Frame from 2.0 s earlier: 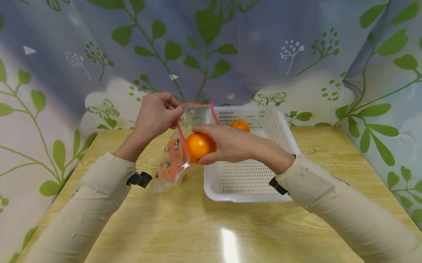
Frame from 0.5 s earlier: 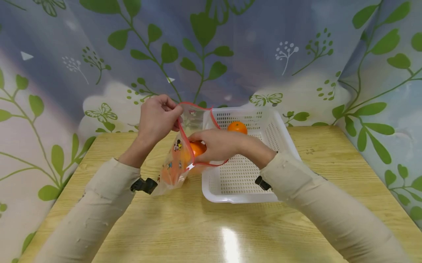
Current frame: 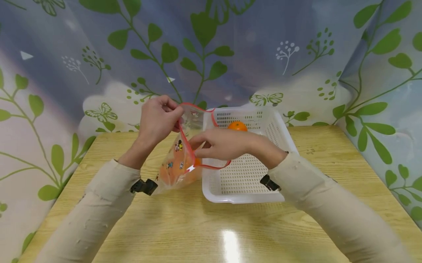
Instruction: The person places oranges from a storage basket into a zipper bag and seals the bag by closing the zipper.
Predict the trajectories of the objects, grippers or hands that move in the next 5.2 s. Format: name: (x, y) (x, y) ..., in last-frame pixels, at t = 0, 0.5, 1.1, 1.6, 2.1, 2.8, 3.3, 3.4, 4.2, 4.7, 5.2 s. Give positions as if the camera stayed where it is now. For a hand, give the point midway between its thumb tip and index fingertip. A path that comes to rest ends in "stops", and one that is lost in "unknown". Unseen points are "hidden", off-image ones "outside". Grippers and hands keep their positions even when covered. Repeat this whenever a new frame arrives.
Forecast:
clear cartoon-print zipper bag with red seal: (185, 150) (186, 149) (187, 146) (187, 140) (185, 142) (186, 145) stops
orange: (237, 130) (237, 130) (237, 130) (233, 131) (231, 133) (239, 123) (229, 116) (230, 112) (202, 127) stops
left hand: (182, 112) (182, 113) (183, 109) (180, 101) (183, 107) (187, 112) (186, 110) (186, 110) (187, 109) stops
right hand: (190, 152) (218, 122) (237, 120) (231, 131) (232, 134) (239, 123) (232, 117) (234, 113) (207, 133) (202, 138) (202, 134)

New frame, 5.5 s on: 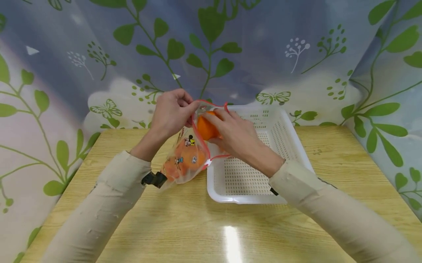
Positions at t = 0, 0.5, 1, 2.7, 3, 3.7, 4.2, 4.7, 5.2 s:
orange: (208, 126) (197, 132) (198, 134) (198, 133) (198, 133) (198, 134) (197, 134) (195, 134) hidden
orange: (227, 144) (227, 144) (227, 144) (227, 144) (227, 144) (243, 117) (237, 117) (213, 138) (213, 138)
right hand: (205, 129) (207, 128) (242, 108) (226, 142) (226, 141) (240, 118) (239, 120) (213, 143) (210, 142)

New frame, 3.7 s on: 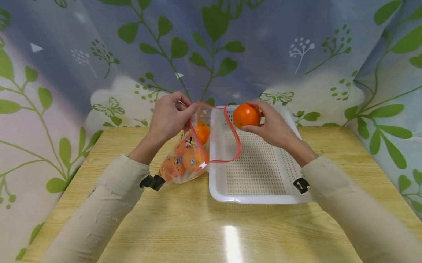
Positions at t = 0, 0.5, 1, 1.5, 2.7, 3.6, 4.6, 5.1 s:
orange: (247, 117) (241, 117) (217, 137) (216, 137) (205, 140) (204, 139) (205, 139) (201, 136)
left hand: (195, 110) (196, 110) (197, 109) (198, 110) (202, 112) (200, 109) (185, 98) (179, 96)
right hand: (243, 118) (243, 120) (216, 142) (213, 142) (223, 145) (220, 158) (205, 159) (207, 148)

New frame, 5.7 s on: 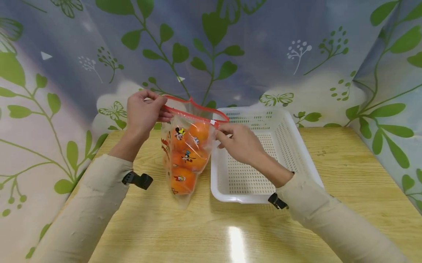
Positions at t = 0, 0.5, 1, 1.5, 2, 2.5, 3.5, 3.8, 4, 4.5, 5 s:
orange: (174, 142) (174, 142) (170, 145) (166, 153) (167, 154) (168, 155) (169, 156) hidden hidden hidden hidden
orange: (198, 134) (199, 130) (193, 127) (184, 131) (178, 135) (175, 136) (177, 137) (178, 137) (178, 138) (177, 138) (173, 141)
left hand: (167, 101) (164, 105) (160, 109) (157, 116) (153, 118) (158, 108) (202, 111) (200, 112) (198, 114) (189, 116) (180, 117)
right hand: (214, 137) (216, 125) (211, 117) (206, 114) (206, 116) (206, 116) (205, 117) (204, 117) (204, 118) (206, 118) (209, 119)

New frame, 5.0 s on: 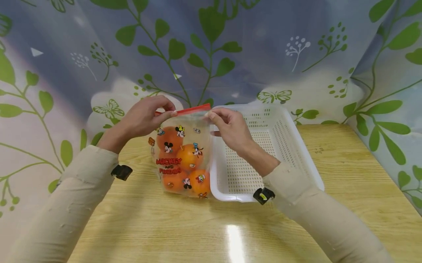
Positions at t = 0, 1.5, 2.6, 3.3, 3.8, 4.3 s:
clear cartoon-print zipper bag with red seal: (180, 151) (181, 149) (176, 153) (164, 163) (168, 163) (174, 159)
orange: (191, 157) (193, 156) (188, 157) (176, 167) (178, 168) (181, 165)
orange: (170, 140) (169, 146) (163, 153) (148, 164) (153, 159) (162, 151)
left hand: (177, 115) (138, 120) (126, 122) (108, 127) (124, 125) (137, 125)
right hand: (207, 117) (218, 116) (216, 119) (208, 132) (207, 131) (211, 123)

